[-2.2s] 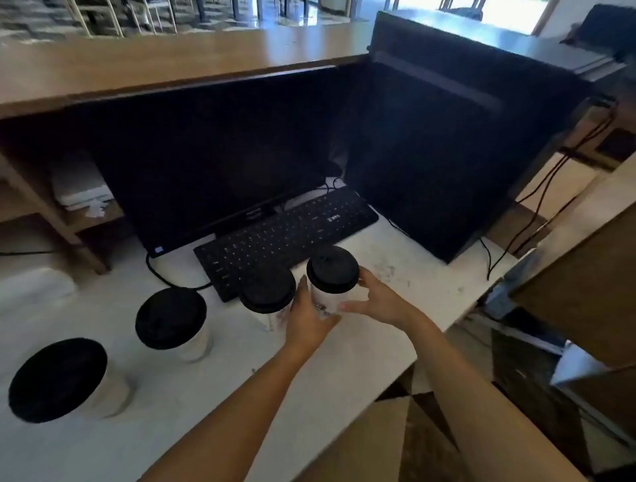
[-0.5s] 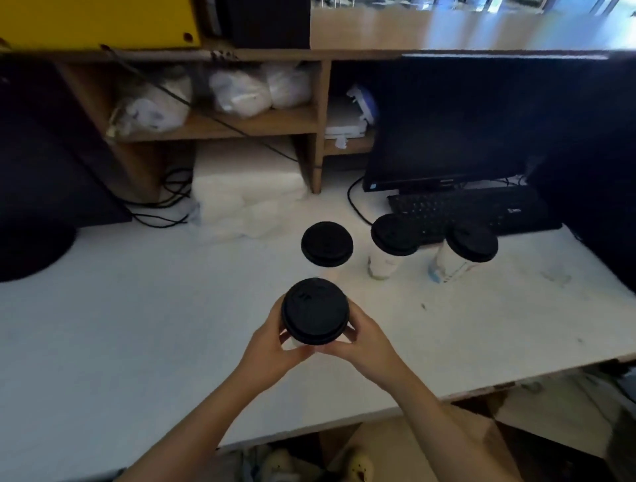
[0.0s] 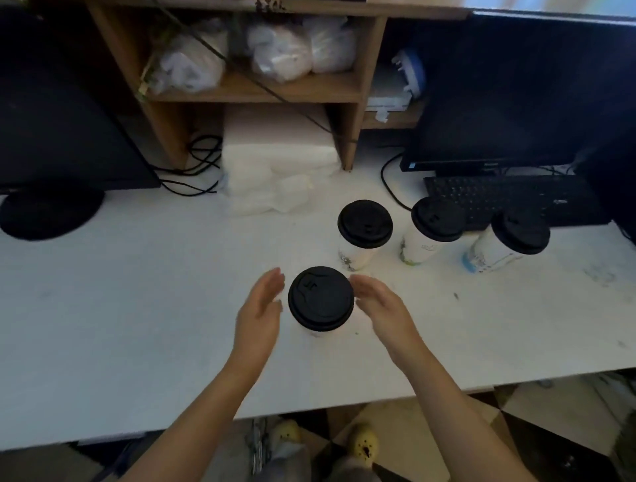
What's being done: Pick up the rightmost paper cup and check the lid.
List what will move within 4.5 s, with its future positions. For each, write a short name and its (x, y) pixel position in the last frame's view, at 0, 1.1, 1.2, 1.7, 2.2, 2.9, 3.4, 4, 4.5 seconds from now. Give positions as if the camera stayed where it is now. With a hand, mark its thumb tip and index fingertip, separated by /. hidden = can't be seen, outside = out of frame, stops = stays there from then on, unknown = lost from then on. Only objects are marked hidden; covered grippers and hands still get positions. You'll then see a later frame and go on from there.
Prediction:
white paper cup with black lid: (320, 301) (312, 308) (317, 310) (311, 310) (306, 325) (301, 317) (296, 311) (302, 293) (299, 224)
left hand: (279, 299)/(281, 266) (295, 249)/(308, 257) (305, 267)/(319, 266) (312, 265)/(322, 268) (346, 284)/(346, 263) (336, 278)/(322, 257) (331, 275)/(326, 256) (340, 254)/(319, 228) (319, 220)/(311, 164)
right hand: (359, 298)/(347, 274) (331, 276)/(330, 268) (322, 269)/(315, 277) (327, 277)/(313, 275) (289, 351)/(306, 293) (276, 331)/(299, 300) (276, 333)/(297, 299) (280, 318)/(302, 283) (279, 267)/(320, 201)

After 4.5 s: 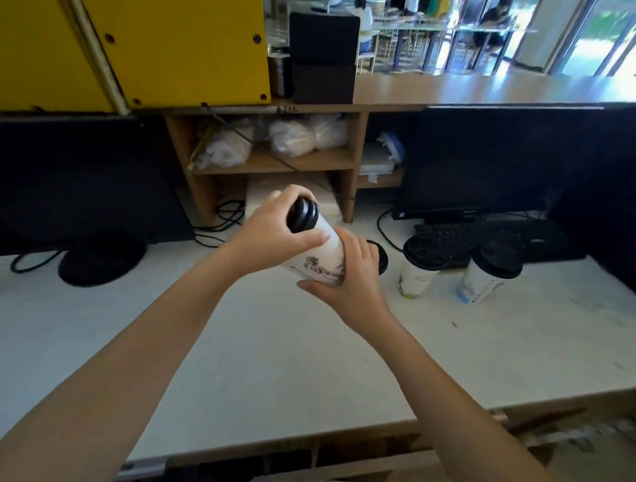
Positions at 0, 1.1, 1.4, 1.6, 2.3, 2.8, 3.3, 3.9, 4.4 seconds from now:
white paper cup with black lid: (313, 244) (310, 216) (310, 220) (305, 226) (310, 229) (321, 197) (300, 179) (296, 172) (298, 172)
left hand: (328, 233)/(320, 201) (299, 224)/(279, 169) (280, 210)/(268, 163) (278, 195)/(286, 192) (289, 228)/(283, 194) (309, 236)/(295, 200) (308, 230)/(296, 196) (307, 221)/(296, 201) (272, 179)/(287, 181)
right hand: (299, 279)/(327, 231) (350, 187)/(327, 210) (337, 213)/(336, 204) (329, 239)/(333, 203) (331, 234)/(337, 202) (336, 176)/(333, 174) (289, 167)/(299, 147) (284, 158)/(296, 137) (316, 179)/(325, 146)

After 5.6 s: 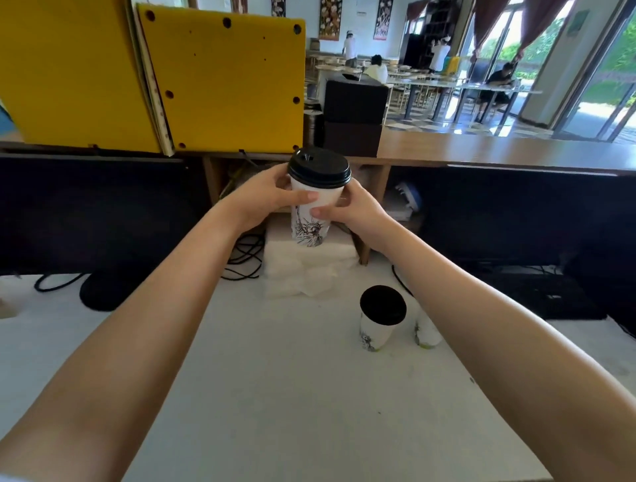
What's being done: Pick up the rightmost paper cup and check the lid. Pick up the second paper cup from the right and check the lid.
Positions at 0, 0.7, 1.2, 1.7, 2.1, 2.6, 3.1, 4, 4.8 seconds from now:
white paper cup with black lid: (315, 196) (267, 317) stops
white paper cup with black lid: (381, 316) (381, 316) (381, 316) (378, 318) (363, 343) (364, 342) (359, 343) (354, 356) (357, 366)
left hand: (318, 199)/(317, 172) (270, 336)/(261, 301) (302, 365)/(304, 360) (361, 302)/(366, 300) (343, 317)/(341, 311) (346, 307)/(355, 318) (330, 323)/(335, 322) (335, 323)/(342, 323) (343, 333)/(345, 333)
right hand: (311, 216)/(322, 183) (263, 343)/(275, 304) (349, 362)/(353, 354) (366, 339)/(382, 307) (382, 351)/(372, 327) (371, 313)/(357, 315) (377, 322)/(369, 325) (363, 324)/(350, 328) (367, 334)/(349, 338)

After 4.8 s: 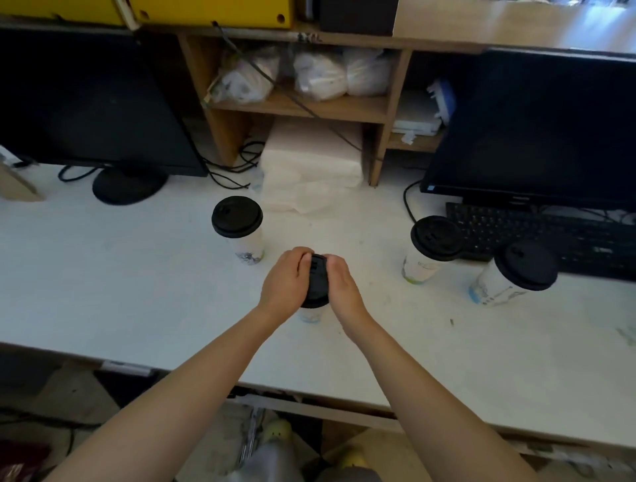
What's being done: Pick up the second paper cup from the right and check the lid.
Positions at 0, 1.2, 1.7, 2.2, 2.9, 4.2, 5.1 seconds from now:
white paper cup with black lid: (314, 287) (322, 302) (320, 301) (322, 284) (415, 144) (412, 149) (424, 180)
left hand: (305, 253)/(313, 253) (342, 266)/(344, 269) (342, 265)/(338, 265) (360, 253)/(355, 248) (399, 154)/(397, 65) (393, 124)/(385, 85) (403, 169)/(404, 134)
right hand: (330, 257)/(313, 259) (307, 325)/(322, 288) (304, 325)/(315, 288) (307, 308)/(328, 272) (494, 126)/(469, 134) (446, 163)/(467, 121) (456, 187)/(483, 152)

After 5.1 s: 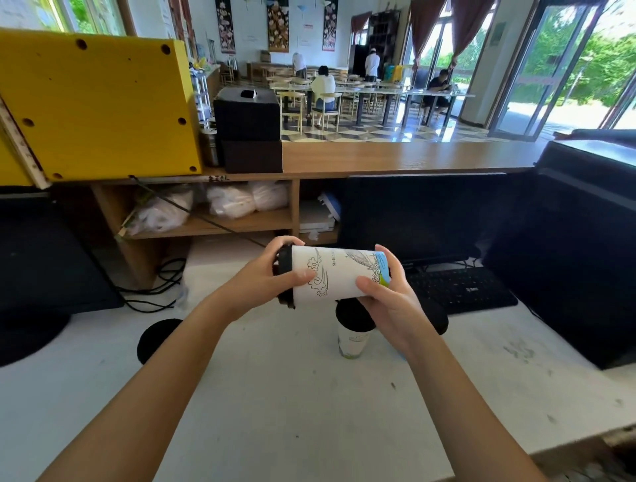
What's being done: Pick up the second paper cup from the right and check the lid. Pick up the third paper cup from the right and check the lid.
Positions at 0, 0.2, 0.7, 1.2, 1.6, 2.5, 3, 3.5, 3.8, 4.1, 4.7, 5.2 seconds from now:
white paper cup with black lid: (331, 274) (353, 262) (352, 200) (331, 200) (317, 200) (290, 201) (252, 316) (233, 334) (235, 337) stops
white paper cup with black lid: (355, 327) (355, 327) (355, 327) (355, 327) (355, 327) (355, 327) (355, 327) (355, 327) (355, 327) (355, 327) (357, 321) (337, 369)
left hand: (314, 271)/(308, 245) (346, 271)/(326, 229) (347, 248)/(332, 216) (339, 244)/(333, 226) (304, 216)/(315, 212) (298, 202)/(285, 175) (267, 326)/(244, 301) (250, 343)/(228, 321) (242, 357)/(226, 352) (293, 370)/(292, 363) (346, 339)/(349, 306) (330, 392)/(331, 349)
right hand: (352, 277)/(364, 247) (376, 261)/(355, 256) (350, 185)/(357, 175) (314, 192)/(334, 170) (332, 200)/(351, 169) (287, 217)/(301, 191) (257, 339)/(269, 306) (240, 364)/(253, 325) (242, 370)/(256, 338) (314, 375)/(322, 374) (350, 338)/(366, 314) (331, 395)/(347, 357)

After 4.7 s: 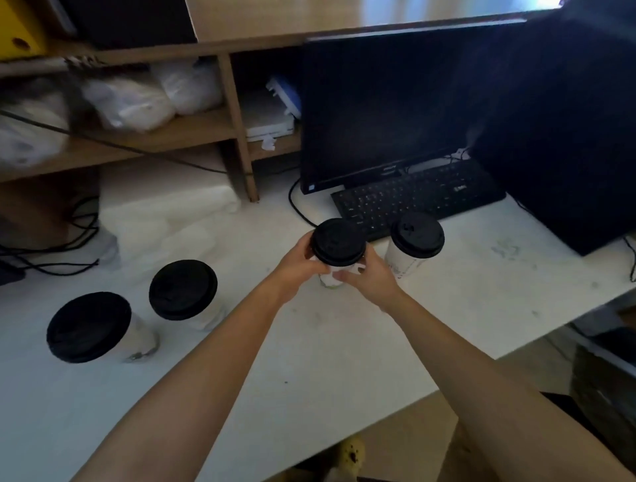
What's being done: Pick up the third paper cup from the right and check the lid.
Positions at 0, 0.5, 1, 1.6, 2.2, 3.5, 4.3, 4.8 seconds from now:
white paper cup with black lid: (338, 251) (322, 319) (321, 326) (320, 322) (310, 327) (317, 328) (356, 233) (364, 264)
left hand: (327, 275)/(326, 234) (317, 348)/(312, 295) (298, 290)/(305, 279) (310, 284)/(319, 281) (313, 258)/(310, 258) (339, 297)/(328, 285) (389, 223)/(365, 156) (375, 259)/(384, 169)
right hand: (332, 272)/(348, 240) (318, 344)/(332, 300) (345, 284)/(330, 280) (329, 285)/(315, 283) (334, 304)/(337, 296) (293, 358)/(311, 312) (319, 275)/(357, 227) (399, 258)/(344, 282)

